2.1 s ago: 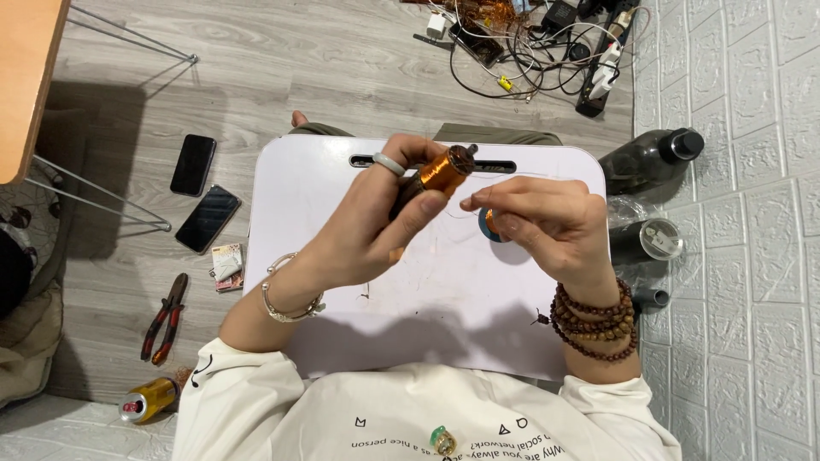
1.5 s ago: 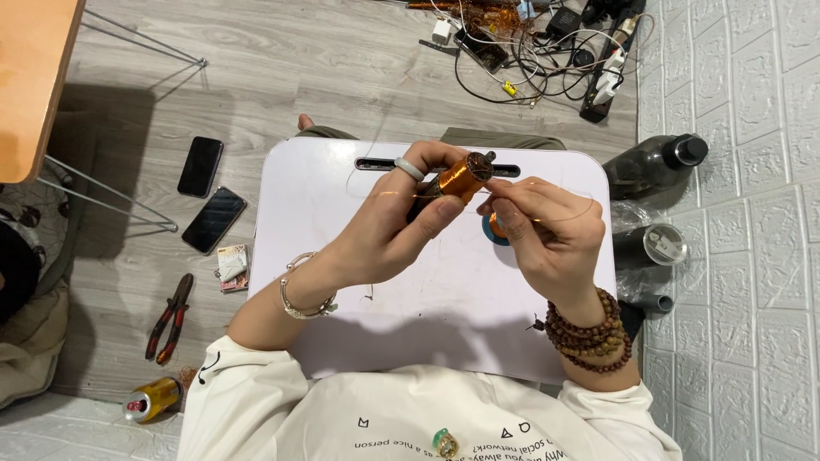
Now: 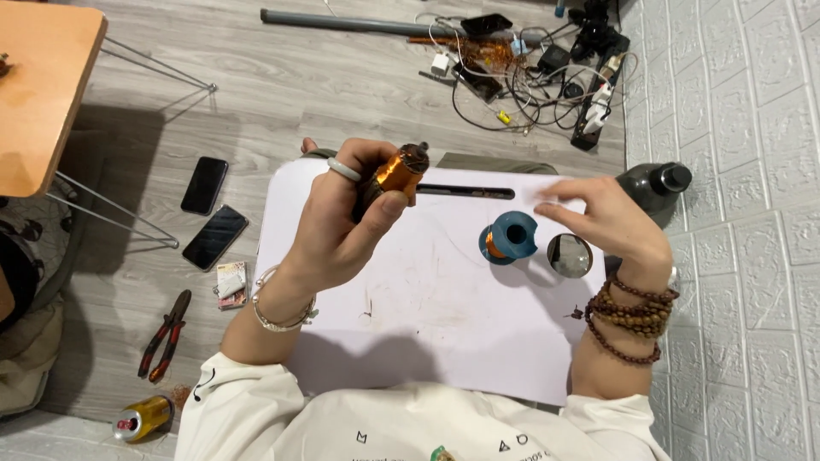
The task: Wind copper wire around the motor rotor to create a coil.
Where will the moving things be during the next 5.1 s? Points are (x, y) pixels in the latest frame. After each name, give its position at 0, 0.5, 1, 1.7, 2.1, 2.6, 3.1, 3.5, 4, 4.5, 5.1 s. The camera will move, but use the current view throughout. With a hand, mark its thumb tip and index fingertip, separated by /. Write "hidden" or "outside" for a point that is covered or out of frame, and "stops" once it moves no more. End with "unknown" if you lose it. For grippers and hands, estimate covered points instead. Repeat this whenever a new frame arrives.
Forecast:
motor rotor with copper coil: (391, 179) (440, 225) (451, 235) (458, 248) (445, 212) (457, 209) (474, 246) (480, 267) (489, 278) (488, 285) (445, 241)
thin copper wire strand: (532, 205) (481, 210) (448, 292) (424, 312) (463, 237) (468, 237) (479, 243) (489, 240) (491, 243) (485, 247) (481, 233)
left hand: (400, 200)/(400, 164) (452, 240)/(446, 201) (462, 252)/(456, 218) (468, 268)/(470, 229) (456, 244)/(457, 189) (453, 236)/(458, 181) (474, 256)/(462, 225) (479, 270)/(469, 242) (482, 273)/(489, 246) (486, 282)/(487, 257) (453, 249)/(447, 216)
right hand: (537, 211)/(532, 197) (548, 312)/(510, 209) (483, 231)/(470, 220) (484, 224)/(470, 216) (477, 237)/(475, 230) (479, 241)/(476, 234) (488, 252)/(487, 242) (500, 243)/(500, 237) (494, 236)/(496, 238) (490, 238)/(493, 240) (477, 237)/(474, 235)

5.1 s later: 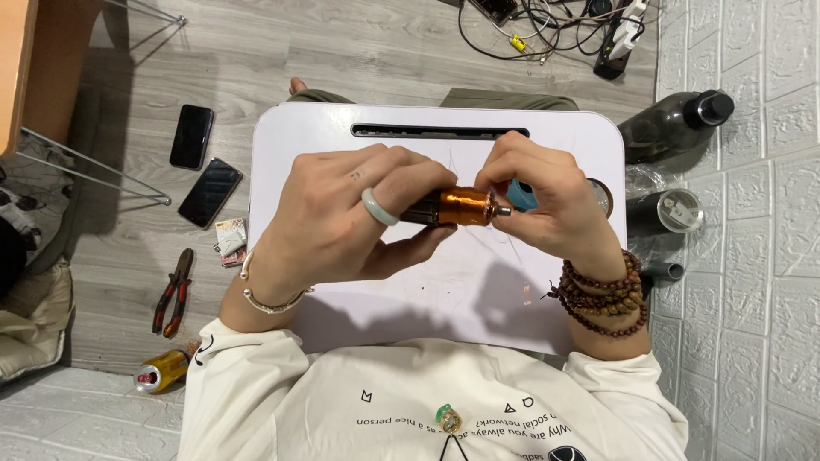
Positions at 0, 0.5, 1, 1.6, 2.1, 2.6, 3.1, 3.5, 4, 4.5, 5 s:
motor rotor with copper coil: (443, 206) (445, 192) (417, 174) (353, 154) (446, 231) (457, 288) (435, 273) (397, 214) (372, 195) (464, 278) (403, 243)
thin copper wire strand: (487, 190) (491, 178) (525, 178) (538, 168) (541, 128) (573, 137) (479, 161) (475, 163) (485, 154) (463, 160) (494, 154)
left hand: (453, 214)/(445, 177) (450, 194)/(443, 165) (425, 179)/(414, 146) (380, 167)/(357, 126) (452, 247)/(458, 203) (448, 299)/(464, 263) (436, 286)/(452, 248) (413, 236)/(413, 187) (393, 219)/(385, 173) (457, 291)/(466, 251) (407, 259)/(417, 218)
right hand: (483, 194)/(479, 192) (505, 210)/(496, 178) (567, 176)/(562, 170) (586, 155)/(586, 159) (602, 122)/(588, 121) (573, 128)/(580, 124) (505, 141)/(518, 156) (531, 144)/(488, 156) (527, 192)/(505, 156) (495, 141)/(488, 134) (535, 123)/(515, 114)

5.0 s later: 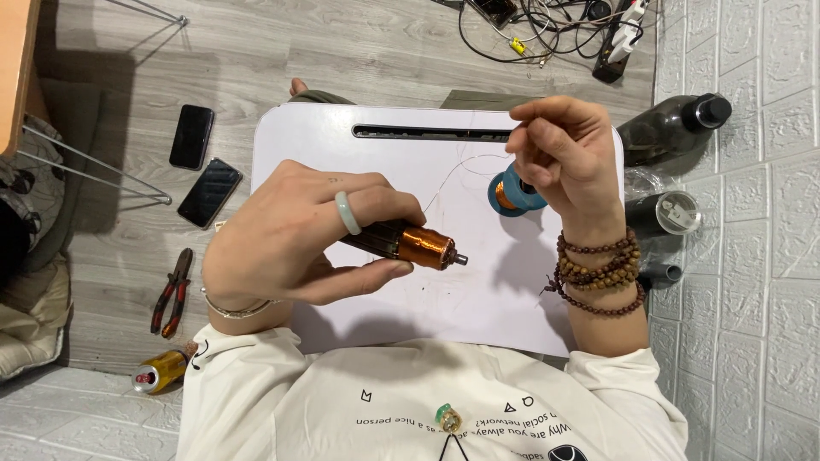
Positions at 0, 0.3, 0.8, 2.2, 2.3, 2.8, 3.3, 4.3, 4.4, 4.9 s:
motor rotor with copper coil: (404, 242) (398, 232) (402, 236) (337, 188) (342, 195) (350, 165) (366, 125) (426, 171) (442, 185) (452, 194)
thin copper wire strand: (493, 155) (492, 161) (536, 166) (530, 104) (532, 107) (541, 133) (500, 139) (492, 140) (489, 145) (474, 169)
left hand: (408, 258)/(418, 217) (403, 247)/(412, 208) (404, 249)/(415, 209) (355, 211)/(347, 162) (360, 218)/(352, 166) (364, 183)/(353, 139) (379, 142)/(369, 106) (430, 188)/(425, 140) (446, 199)/(441, 153) (456, 215)/(453, 167)
right hand: (534, 124)/(514, 115) (539, 150)/(527, 131) (534, 141)/(524, 141) (527, 108)/(513, 115) (526, 111)/(515, 117) (542, 112)/(517, 90) (559, 150)/(526, 90) (553, 168)/(534, 97) (509, 177)/(505, 119) (464, 201)/(458, 185)

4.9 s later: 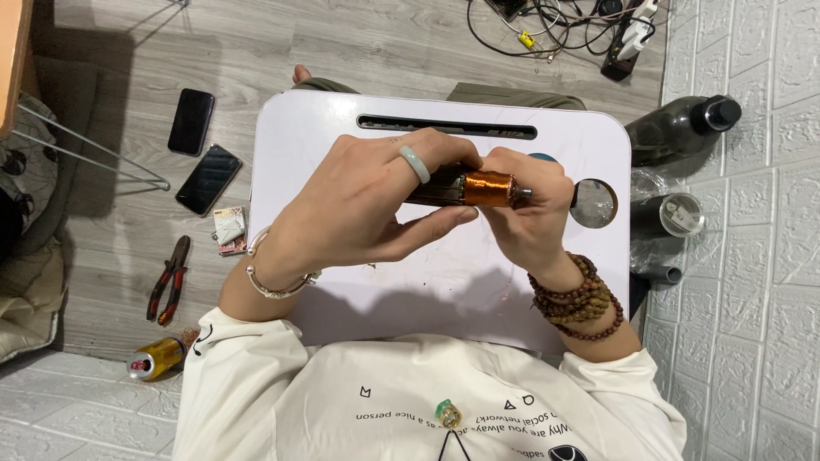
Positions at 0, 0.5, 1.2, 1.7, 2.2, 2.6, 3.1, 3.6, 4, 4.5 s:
motor rotor with copper coil: (465, 187) (456, 153) (468, 166) (462, 203) (472, 220) (476, 239) (476, 238) (476, 239) (449, 181) (459, 182)
thin copper wire strand: (486, 162) (471, 182) (475, 185) (477, 191) (482, 199) (491, 197) (484, 194) (507, 186) (509, 282) (455, 235)
left hand: (468, 209)/(467, 159) (465, 174)/(470, 139) (464, 184)/(462, 150) (472, 218)/(455, 196) (469, 236)/(453, 204) (467, 256)/(477, 205) (464, 259)/(463, 216) (469, 257)/(488, 219) (454, 207)/(459, 157) (460, 203)/(472, 153)
right hand: (475, 194)/(468, 178) (480, 177)/(474, 174) (487, 187)/(483, 183) (483, 188)/(488, 185) (488, 192)/(487, 192) (483, 196)/(488, 202) (488, 187)/(491, 191) (513, 180)/(516, 185) (519, 283)/(511, 279) (482, 207)/(473, 148)

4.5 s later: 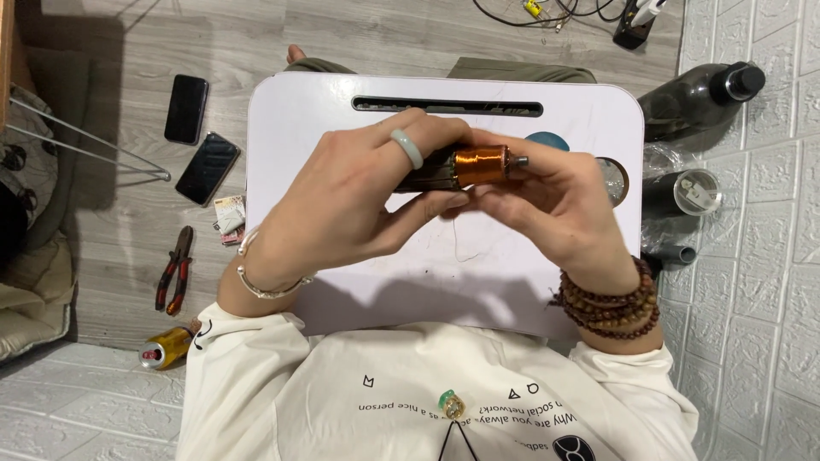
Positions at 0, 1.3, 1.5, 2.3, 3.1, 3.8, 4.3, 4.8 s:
motor rotor with copper coil: (457, 168) (477, 202) (479, 211) (492, 237) (462, 166) (480, 176) (480, 208) (491, 226)
thin copper wire strand: (456, 224) (482, 192) (487, 189) (493, 197) (474, 194) (479, 198) (492, 192) (502, 192)
left hand: (460, 190)/(472, 136) (476, 223)/(464, 178) (483, 232)/(466, 184) (483, 238)/(472, 210) (474, 202)/(466, 135) (470, 195)/(468, 154) (478, 222)/(470, 184) (480, 220)/(481, 192)
right hand: (485, 194)/(474, 130) (495, 199)/(490, 193) (497, 195)/(497, 186) (500, 182)/(501, 192) (482, 186)/(485, 182) (492, 194)/(492, 200) (506, 190)/(502, 188) (511, 188)/(515, 191)

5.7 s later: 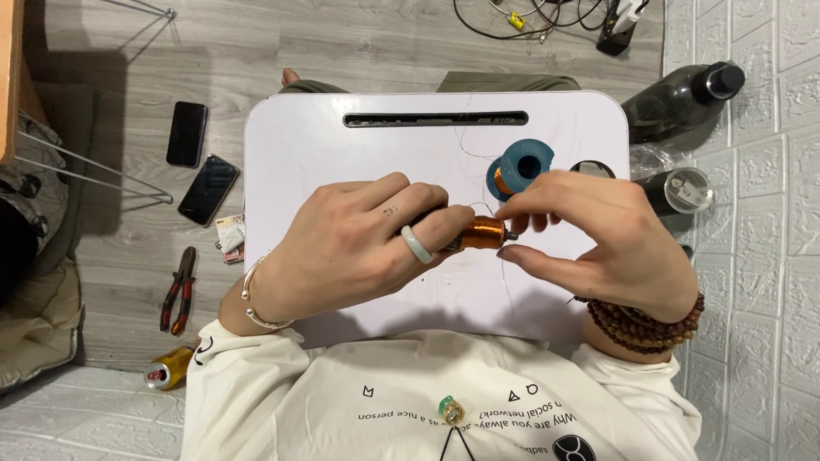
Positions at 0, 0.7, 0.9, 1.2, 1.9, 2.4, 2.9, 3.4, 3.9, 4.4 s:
motor rotor with copper coil: (469, 233) (464, 239) (464, 254) (461, 264) (420, 220) (401, 162) (398, 161) (400, 150) (391, 148) (378, 148)
thin copper wire strand: (489, 211) (484, 212) (491, 200) (486, 194) (475, 176) (490, 150) (494, 169) (485, 257) (533, 203) (526, 178)
left hand: (457, 218)/(457, 211) (454, 242)/(460, 215) (457, 252)/(464, 229) (459, 266)/(462, 235) (433, 254)/(435, 194) (421, 188)/(412, 133) (416, 186)/(412, 130) (421, 178)/(401, 121) (414, 173)/(387, 117) (403, 172)/(376, 115)
right hand: (502, 248)/(500, 212) (513, 258)/(491, 218) (524, 185)/(507, 189) (508, 160)/(499, 162) (618, 187)/(534, 129) (637, 239)/(555, 174) (605, 286)/(579, 206) (552, 396)/(533, 251) (558, 188)/(545, 195) (673, 236)/(657, 261)

